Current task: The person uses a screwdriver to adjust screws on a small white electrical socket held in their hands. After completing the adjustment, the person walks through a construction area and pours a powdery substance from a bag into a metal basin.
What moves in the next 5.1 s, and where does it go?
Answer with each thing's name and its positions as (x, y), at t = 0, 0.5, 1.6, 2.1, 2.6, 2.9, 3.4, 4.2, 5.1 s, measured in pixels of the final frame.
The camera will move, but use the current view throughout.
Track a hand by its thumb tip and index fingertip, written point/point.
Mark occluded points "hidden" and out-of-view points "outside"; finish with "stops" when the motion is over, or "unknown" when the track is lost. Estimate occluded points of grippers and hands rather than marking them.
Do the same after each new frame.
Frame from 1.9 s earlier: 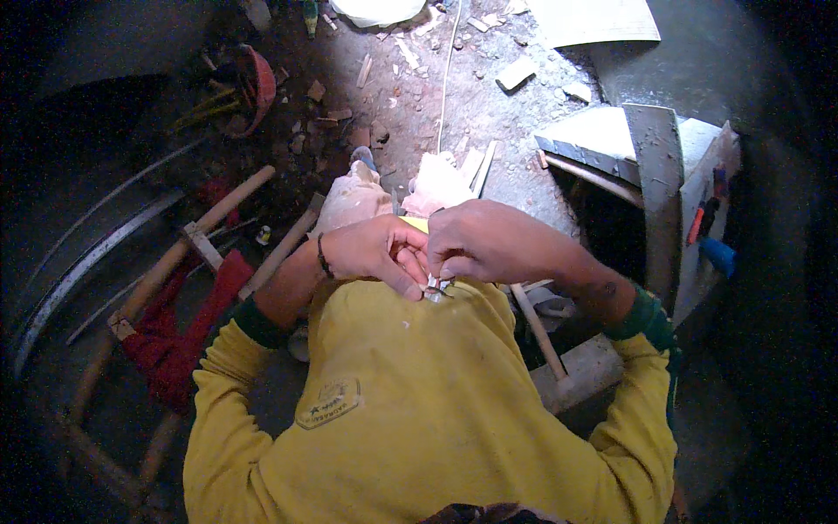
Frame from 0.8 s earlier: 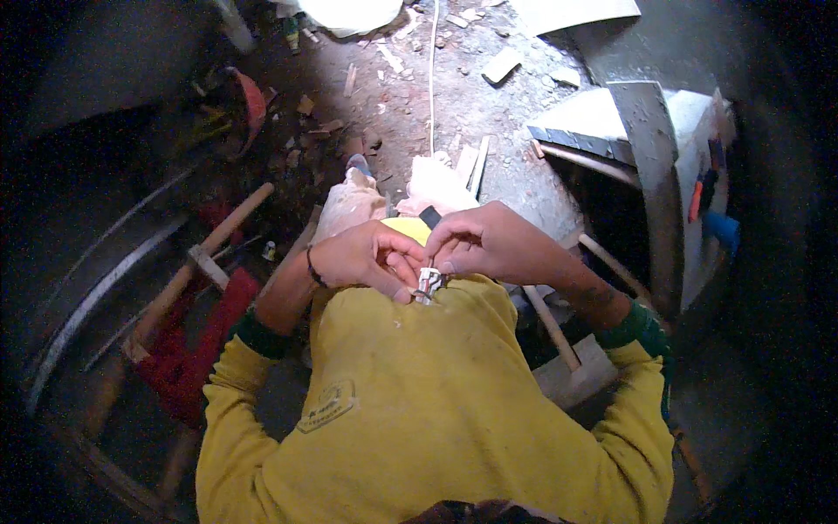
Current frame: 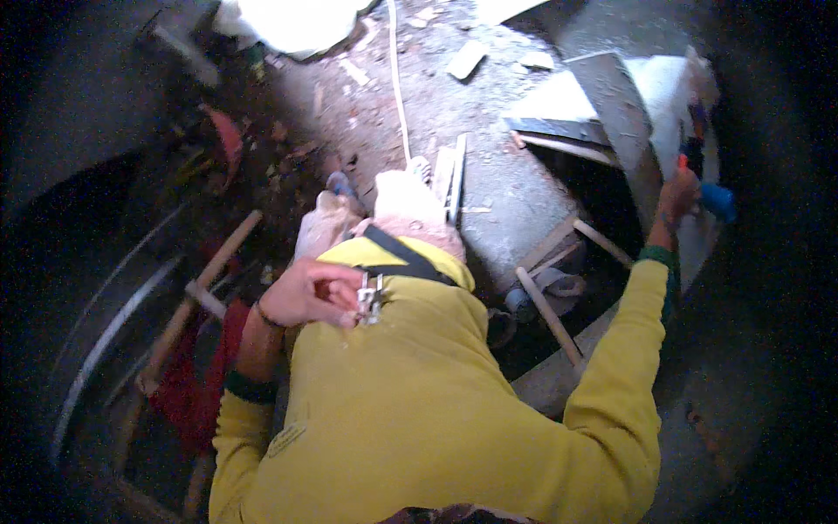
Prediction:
orange-handled screwdriver: (682, 160) (478, 293) (442, 296) (428, 295) (391, 297) (386, 303) (405, 307) (376, 308) (370, 311)
left hand: (349, 321)/(364, 283) (359, 326)/(381, 289) (361, 328)/(384, 289) (357, 326)/(382, 286) (359, 328)/(382, 292) stops
right hand: (680, 172)/(685, 175) (515, 302)/(522, 269) (489, 311)/(490, 280) (474, 310)/(486, 282) (456, 300)/(451, 284) (452, 312)/(454, 294) (464, 320)/(474, 308) (436, 306)/(439, 290) (427, 309)/(439, 298)

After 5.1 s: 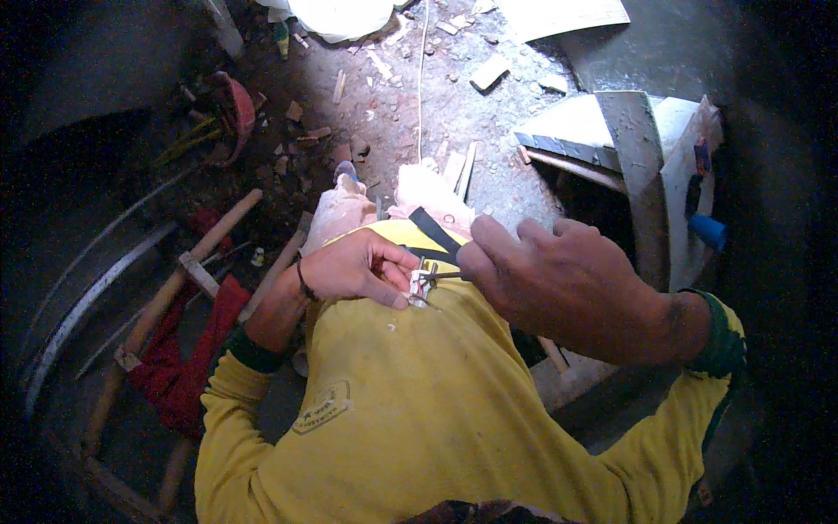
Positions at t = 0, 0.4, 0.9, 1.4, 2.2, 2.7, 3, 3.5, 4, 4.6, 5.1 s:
orange-handled screwdriver: (463, 275) (456, 266) (446, 279) (477, 293) (469, 291) (470, 287) (469, 284) (461, 285) (457, 289) (468, 282) (477, 277)
left hand: (400, 308)/(425, 273) (403, 306)/(422, 274) (403, 311)/(424, 282) (404, 315)/(420, 293) (410, 314)/(425, 295) (412, 309)/(429, 288) (417, 313)/(434, 290) (416, 310)/(422, 295) (415, 313)/(418, 305) (414, 313)/(414, 304) (418, 312)/(434, 292)
right hand: (500, 281)/(513, 271) (502, 275)/(510, 264) (496, 288)/(505, 276) (501, 310)/(506, 292) (509, 311)/(505, 289) (499, 306)/(506, 285) (493, 301)/(503, 273) (486, 299)/(489, 272) (489, 306)/(495, 284) (498, 308)/(497, 279) (538, 297)/(505, 262)

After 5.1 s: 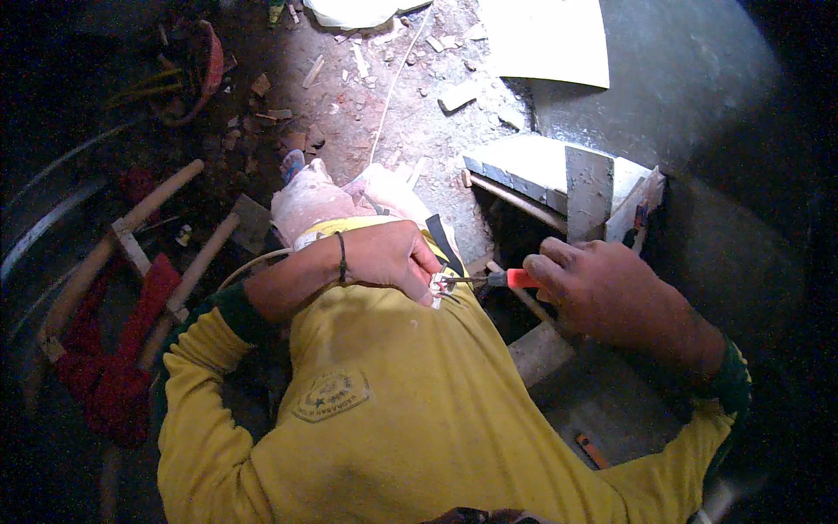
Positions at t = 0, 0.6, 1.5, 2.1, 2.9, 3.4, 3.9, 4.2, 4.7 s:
small white electrical plug insert: (439, 286) (437, 286) (438, 275) (425, 249) (381, 184) (337, 152) (183, 292) (195, 303) (173, 252)
orange-handled screwdriver: (507, 278) (497, 284) (527, 247) (459, 245) (450, 213) (407, 209) (304, 340) (285, 348) (285, 240)
white electrical cable: (258, 259) (258, 259) (258, 261) (271, 253) hidden hidden (181, 341) (183, 323) (190, 289)
left hand: (425, 305)/(433, 287) (421, 306)/(431, 288) (427, 292)/(436, 263) (421, 268)/(431, 238) (401, 211)/(366, 164) (375, 192)/(312, 147) (209, 299)/(152, 257) (220, 325)/(167, 285) (202, 279)/(142, 236)
right hand: (555, 298)/(538, 268) (527, 305)/(525, 282) (534, 266)/(544, 254) (447, 269)/(457, 258) (402, 198)/(406, 191) (356, 210)/(348, 174) (229, 307)/(215, 277) (218, 327)/(212, 309) (221, 277)/(211, 263)

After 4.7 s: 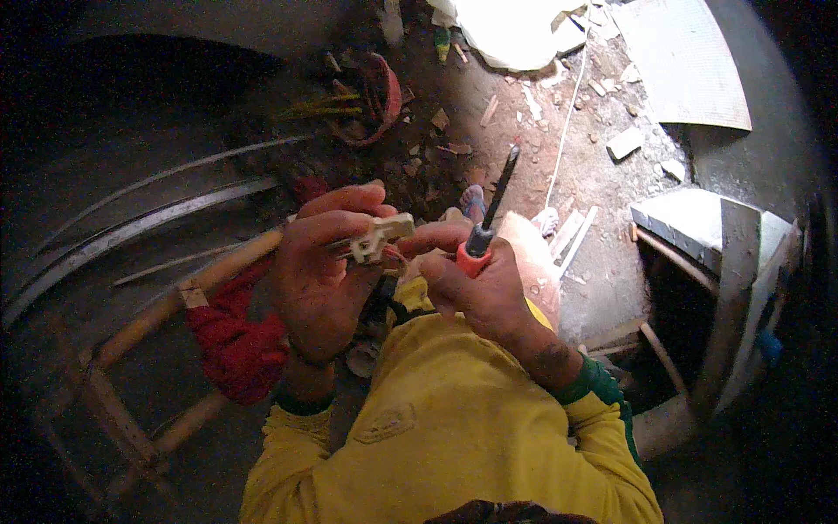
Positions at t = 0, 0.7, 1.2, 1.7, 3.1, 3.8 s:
small white electrical plug insert: (380, 236) (457, 162) (523, 211) (639, 235) (588, 240) (574, 320)
orange-handled screwdriver: (477, 249) (537, 204) (602, 215) (663, 238) (627, 247) (613, 323)
white electrical cable: (390, 266) (445, 211) (500, 229) (616, 250) (521, 245) (412, 350)
left hand: (401, 262)/(360, 215) (447, 227)/(451, 219) (501, 240)/(506, 245) (615, 259)/(592, 277) (474, 271)/(480, 246) (539, 324)/(549, 312)
right hand: (416, 266)/(407, 255) (489, 190)/(471, 195) (585, 216)/(569, 208) (652, 250)/(620, 199) (574, 260)/(593, 217) (557, 353)/(571, 298)

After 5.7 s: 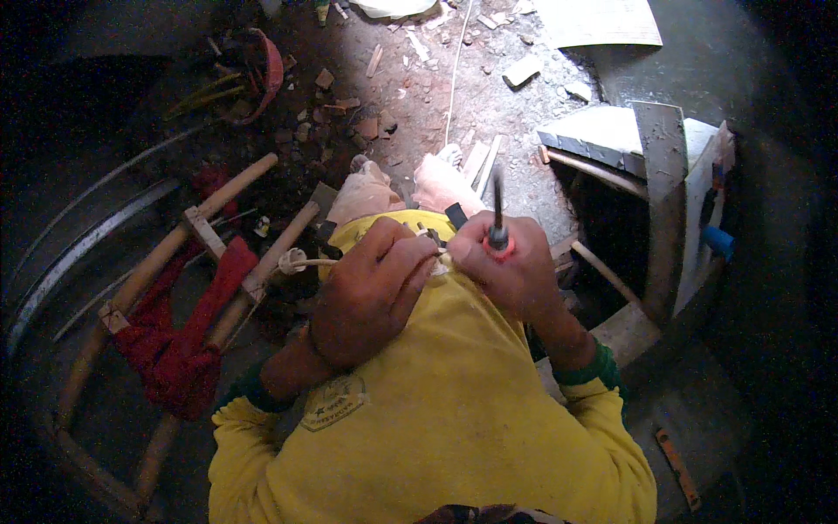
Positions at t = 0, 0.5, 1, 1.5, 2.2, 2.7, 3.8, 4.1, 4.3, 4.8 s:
small white electrical plug insert: (435, 252) (429, 233) (429, 236) (425, 230) (426, 223) (424, 218) (402, 213) (401, 209) (410, 207) (414, 203)
orange-handled screwdriver: (498, 241) (488, 224) (487, 219) (484, 224) (482, 216) (498, 181) (447, 191) stops
white electrical cable: (318, 262) (302, 254) (302, 260) (298, 274) (299, 277) (300, 271) (270, 324) (267, 301) (266, 287) (264, 258)
left hand: (427, 264)/(427, 247) (420, 241)/(418, 227) (417, 231)/(415, 223) (406, 221)/(404, 222) (405, 213)/(403, 220) (407, 212)/(407, 217) (374, 218)/(379, 210) (369, 222)/(374, 197) (382, 239)/(398, 200) (393, 209)/(392, 190)
right hand: (453, 245)/(463, 254) (447, 231)/(451, 233) (446, 208)/(446, 203) (446, 222)/(437, 198) (448, 211)/(441, 189) (451, 174)/(449, 179) (415, 218)/(389, 188) (412, 215)/(402, 198) (412, 222)/(407, 197) (423, 204)/(406, 193)

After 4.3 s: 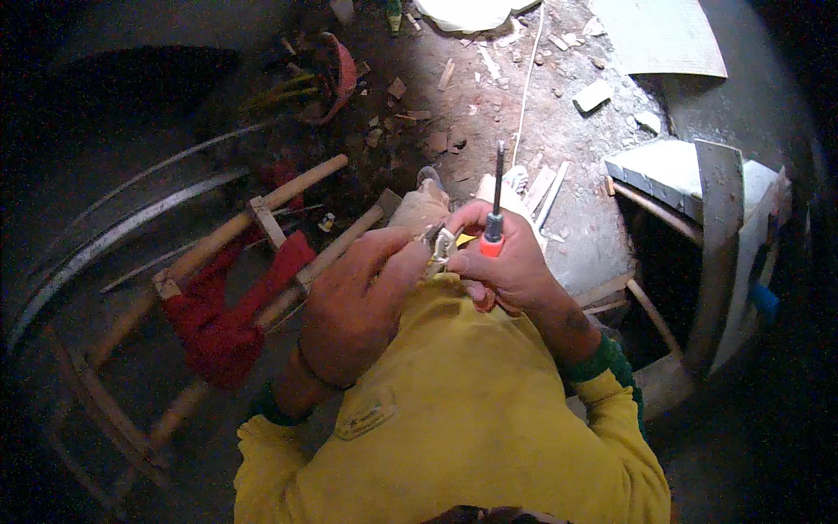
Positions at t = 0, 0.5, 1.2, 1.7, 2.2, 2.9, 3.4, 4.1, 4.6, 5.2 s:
small white electrical plug insert: (441, 249) (448, 244) (436, 244) (434, 244) (431, 246) (442, 267) (435, 304) (432, 306) (438, 308) (440, 306)
orange-handled screwdriver: (492, 238) (488, 237) (482, 235) (481, 235) (481, 235) (509, 258) (523, 327) (512, 334) (518, 329) (504, 317)
white electrical cable: (302, 302) (305, 275) (267, 301) (270, 298) (269, 299) (323, 267) (326, 275) (329, 273) stops
left hand: (409, 276)/(425, 246) (426, 249)/(425, 232) (410, 256)/(414, 241) (413, 262)/(417, 246) (411, 259)/(409, 243) (417, 241)/(422, 234) (439, 272)/(442, 266) stops
right hand: (443, 262)/(444, 236) (458, 245)/(446, 231) (448, 251)/(445, 229) (445, 254)/(446, 234) (440, 254)/(444, 237) (462, 285)/(466, 263) (531, 352)/(530, 312) (527, 359)/(520, 321) (531, 347)/(534, 320) (505, 324)/(532, 306)

